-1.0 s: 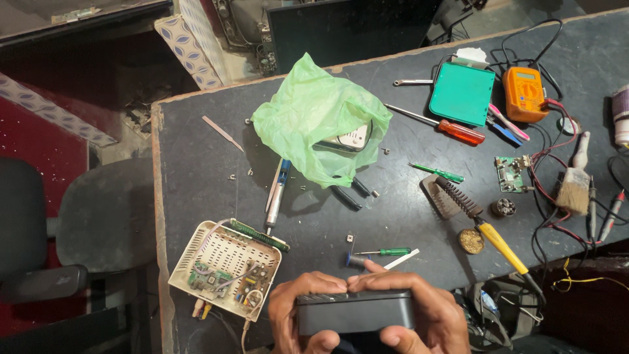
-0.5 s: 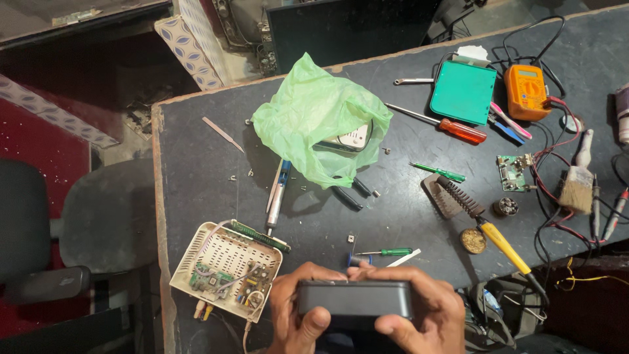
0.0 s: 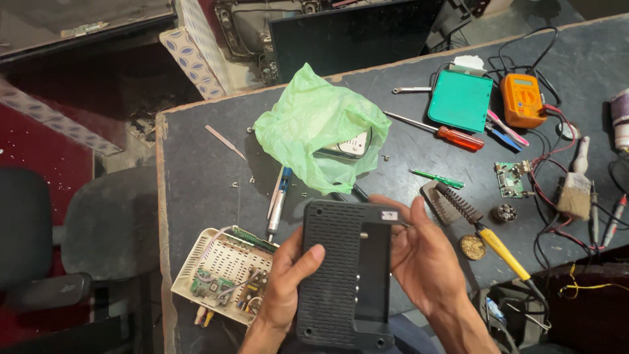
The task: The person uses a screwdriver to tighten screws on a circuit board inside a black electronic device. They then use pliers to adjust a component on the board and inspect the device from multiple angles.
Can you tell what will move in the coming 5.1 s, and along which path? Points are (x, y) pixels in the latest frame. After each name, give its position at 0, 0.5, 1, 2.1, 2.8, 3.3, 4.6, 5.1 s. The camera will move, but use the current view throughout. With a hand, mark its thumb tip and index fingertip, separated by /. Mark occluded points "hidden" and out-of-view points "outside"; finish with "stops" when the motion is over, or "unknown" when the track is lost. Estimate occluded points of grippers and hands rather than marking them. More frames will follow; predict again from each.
black vented device housing with circuit board: (346, 275) (334, 279) (333, 242) (334, 225) (382, 190) (388, 189) (378, 202) (375, 192)
black plastic device cover: hidden hidden hidden (328, 283) (322, 235) (318, 233) (317, 234) (325, 244)
left hand: (319, 248)/(335, 226) (309, 245)/(330, 234) (306, 208)/(327, 213) (281, 203)/(318, 200) (273, 205)/(321, 193) (274, 208)/(315, 207) (289, 206)/(302, 195) (302, 207)/(310, 227)
right hand: (420, 204)/(373, 205) (373, 275)/(402, 196) (369, 321)/(369, 237) (371, 282)/(365, 255) (431, 252)/(404, 234) (429, 244)/(412, 233) (414, 218)/(400, 222) (410, 223)/(375, 225)

